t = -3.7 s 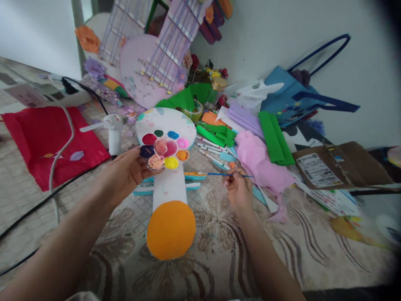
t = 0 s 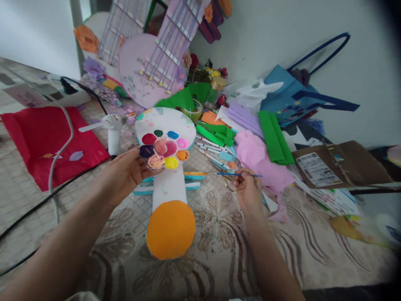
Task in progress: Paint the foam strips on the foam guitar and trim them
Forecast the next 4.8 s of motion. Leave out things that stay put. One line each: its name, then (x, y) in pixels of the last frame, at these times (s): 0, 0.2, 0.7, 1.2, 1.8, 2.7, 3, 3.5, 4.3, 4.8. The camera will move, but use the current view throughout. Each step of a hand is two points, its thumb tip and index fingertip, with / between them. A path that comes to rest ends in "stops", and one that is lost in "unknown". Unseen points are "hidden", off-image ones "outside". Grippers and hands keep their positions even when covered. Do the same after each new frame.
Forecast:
blue-handled paintbrush: (232, 175) (235, 174) (234, 175) (231, 174) (218, 175) (223, 176) (233, 175) (219, 175) (224, 174) (214, 174)
right hand: (241, 172)/(240, 175) (244, 173)/(243, 175) (243, 173)/(241, 176) (244, 173)/(241, 176) (234, 173)/(229, 176) (237, 173)/(232, 177) (246, 173)/(243, 176) (232, 173)/(227, 176) (237, 173)/(233, 176) (228, 173)/(223, 176)

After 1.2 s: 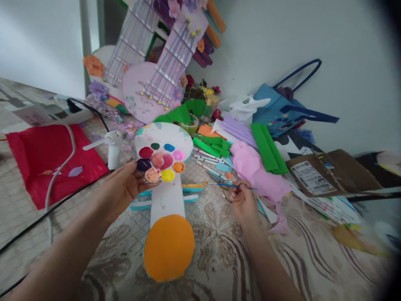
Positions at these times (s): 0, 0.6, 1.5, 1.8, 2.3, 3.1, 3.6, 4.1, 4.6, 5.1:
blue-handled paintbrush: (229, 186) (216, 187) (221, 187) (230, 186) (216, 187) (221, 185) (212, 186) (212, 186) (227, 186) (220, 185)
right hand: (240, 184)/(238, 187) (231, 185)/(226, 187) (234, 184)/(230, 188) (243, 184)/(239, 187) (229, 184)/(224, 187) (234, 184)/(230, 187) (225, 184)/(221, 188) (226, 183)/(222, 188) (237, 184)/(235, 187) (233, 183)/(230, 186)

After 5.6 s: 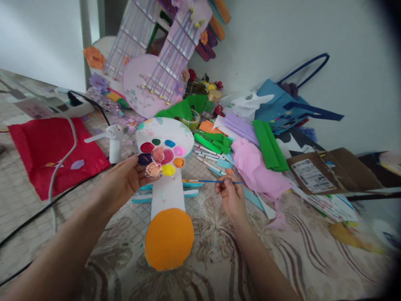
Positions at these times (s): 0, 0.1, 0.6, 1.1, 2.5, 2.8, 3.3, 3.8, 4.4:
blue-handled paintbrush: (212, 181) (214, 181) (228, 182) (218, 181) (220, 187) (215, 189) (220, 188) (224, 188) (224, 187)
right hand: (225, 179)/(221, 183) (226, 179)/(222, 183) (239, 180)/(236, 182) (231, 179)/(228, 182) (234, 184)/(230, 189) (228, 185)/(224, 190) (233, 184)/(229, 188) stops

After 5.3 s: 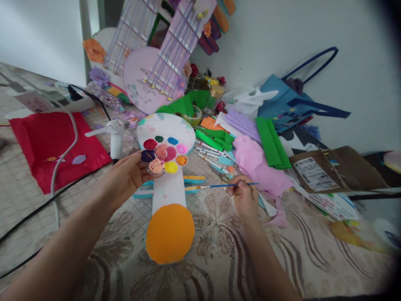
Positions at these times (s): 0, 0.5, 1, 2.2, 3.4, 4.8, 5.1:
flower-shaped paint palette: (165, 153) (166, 154) (165, 153) (166, 153) (165, 153) (173, 160) (173, 160)
blue-handled paintbrush: (227, 186) (226, 185) (218, 185) (218, 184) (238, 180) (227, 181) (228, 181)
left hand: (143, 153)/(154, 153) (142, 156)/(154, 155) (143, 155)/(155, 155) (145, 152)/(153, 152) (142, 154)/(155, 152) (153, 160)/(161, 162) (152, 160)/(161, 162)
right hand: (238, 181)/(234, 186) (237, 181)/(233, 186) (230, 181)/(226, 186) (230, 180)/(226, 185) (251, 173)/(247, 179) (237, 183)/(228, 182) (239, 182)/(230, 182)

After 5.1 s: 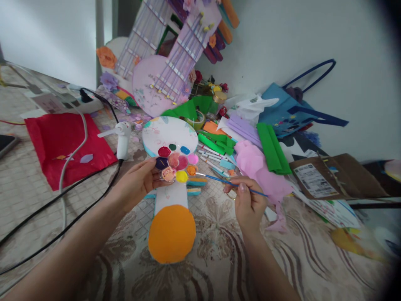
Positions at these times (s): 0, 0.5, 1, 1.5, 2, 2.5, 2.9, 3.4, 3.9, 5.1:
blue-handled paintbrush: (230, 183) (230, 176) (221, 187) (218, 189) (223, 188) (226, 187) (217, 188) (216, 187) (215, 187) (222, 186)
left hand: (157, 161)/(166, 163) (156, 161)/(165, 162) (151, 159)/(162, 159) stops
right hand: (240, 184)/(231, 184) (244, 177)/(239, 179) (233, 185)/(230, 189) (228, 186)/(225, 189) (235, 185)/(232, 188) (237, 185)/(235, 188) (228, 185)/(225, 189) (228, 184)/(225, 187) (228, 183)/(224, 187) (234, 183)/(231, 187)

